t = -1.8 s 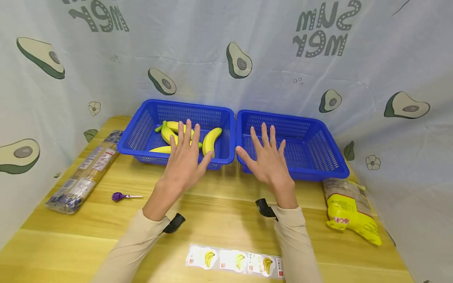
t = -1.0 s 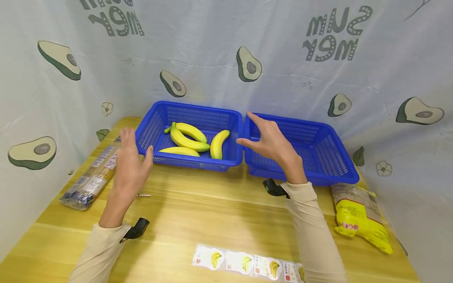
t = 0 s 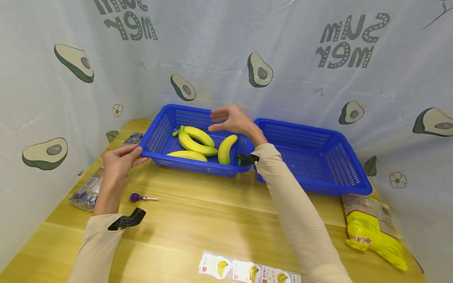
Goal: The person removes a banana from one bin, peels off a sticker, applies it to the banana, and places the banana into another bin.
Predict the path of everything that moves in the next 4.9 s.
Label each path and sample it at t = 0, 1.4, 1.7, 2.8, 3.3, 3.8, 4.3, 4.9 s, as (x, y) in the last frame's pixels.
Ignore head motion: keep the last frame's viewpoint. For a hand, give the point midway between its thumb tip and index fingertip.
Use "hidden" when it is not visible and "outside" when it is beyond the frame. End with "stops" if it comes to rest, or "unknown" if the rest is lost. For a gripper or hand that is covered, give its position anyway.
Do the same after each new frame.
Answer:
yellow banana with green stem: (200, 134) (197, 134) (198, 131) (223, 122) (237, 137) (247, 160) (254, 181) (255, 197)
right hand: (218, 121) (210, 137) (214, 131) (243, 122) (259, 139) (270, 163) (277, 185) (278, 202)

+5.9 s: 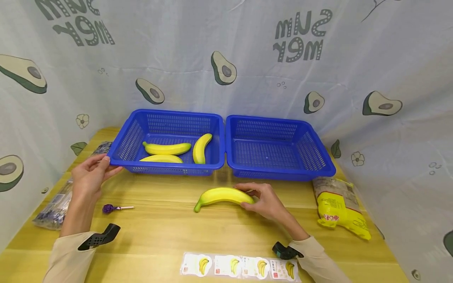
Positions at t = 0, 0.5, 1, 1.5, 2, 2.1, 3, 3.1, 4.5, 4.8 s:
strip of banana stickers: (241, 267) (241, 267) (241, 267) (241, 267) (241, 267) (241, 267) (241, 263) (241, 262) (257, 228) (256, 228)
white banana sticker: (196, 265) (196, 265) (196, 265) (196, 265) (196, 265) (196, 265) (198, 260) (198, 258) (223, 229) (224, 229)
left hand: (116, 155) (116, 158) (149, 187) (190, 228) (204, 264) (203, 264) (200, 261) (203, 255) (221, 222) (221, 221)
right hand: (246, 197) (244, 198) (244, 197) (244, 197) (244, 198) (244, 198) (245, 196) (245, 196) (225, 228) (225, 227)

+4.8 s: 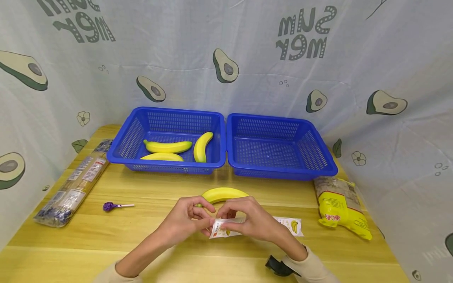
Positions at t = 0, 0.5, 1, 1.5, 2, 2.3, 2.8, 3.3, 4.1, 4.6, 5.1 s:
strip of banana stickers: (257, 227) (255, 229) (256, 229) (258, 228) (258, 228) (257, 224) (254, 238) stops
white banana sticker: (225, 228) (224, 227) (225, 227) (225, 227) (225, 227) (224, 226) (226, 230) (228, 220) (230, 214) (226, 203) (226, 196)
left hand: (222, 220) (222, 217) (222, 217) (222, 217) (220, 214) (219, 216) (217, 228) (213, 233) (226, 212) (223, 202) (222, 195)
right hand: (226, 226) (226, 226) (226, 224) (226, 226) (228, 225) (228, 226) (233, 223) (230, 215) (231, 208) (240, 200) (240, 192)

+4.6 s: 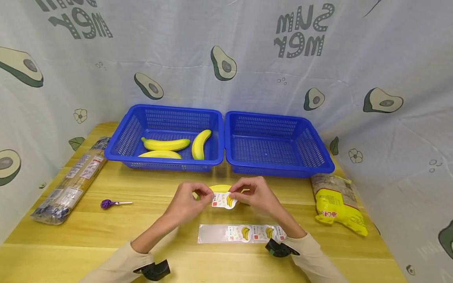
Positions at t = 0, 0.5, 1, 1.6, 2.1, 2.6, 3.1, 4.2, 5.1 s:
yellow banana with green stem: (222, 189) (222, 189) (222, 189) (222, 189) (222, 191) (222, 190) (222, 190) (226, 199) (232, 199)
white banana sticker: (224, 200) (224, 193) (223, 191) (223, 191) (223, 191) (222, 191) (223, 191) (225, 199) (231, 198)
left hand: (221, 199) (220, 193) (219, 191) (218, 191) (223, 191) (224, 193) (223, 193) (226, 196) (230, 193)
right hand: (238, 197) (238, 190) (237, 188) (235, 188) (234, 188) (233, 192) (232, 194) (230, 191) (237, 192)

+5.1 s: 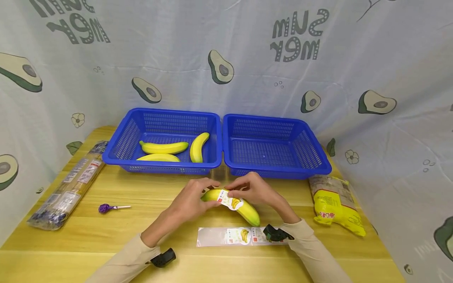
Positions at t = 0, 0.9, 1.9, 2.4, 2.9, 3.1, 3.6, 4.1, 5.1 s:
yellow banana with green stem: (231, 201) (254, 196) (250, 149) (246, 136) (244, 133) (243, 133) (242, 134) (241, 139) (242, 146)
white banana sticker: (230, 200) (252, 195) (250, 148) (246, 135) (245, 130) (243, 131) (242, 132) (241, 138) (242, 144)
left hand: (229, 195) (224, 174) (236, 166) stops
right hand: (235, 194) (256, 187) (259, 138) (257, 125) (256, 122) (255, 123) (253, 125) (252, 131) (253, 139)

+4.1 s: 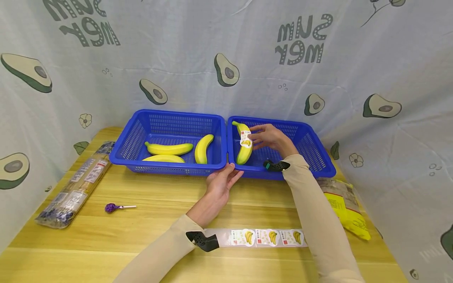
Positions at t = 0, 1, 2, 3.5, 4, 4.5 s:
yellow banana with green stem: (246, 141) (246, 148) stops
white banana sticker: (246, 139) (246, 146) (245, 151) stops
left hand: (241, 165) (241, 165) (241, 166) (214, 177) (183, 175) (143, 168)
right hand: (256, 133) (257, 141) (256, 143) (250, 122) (233, 121) (213, 121)

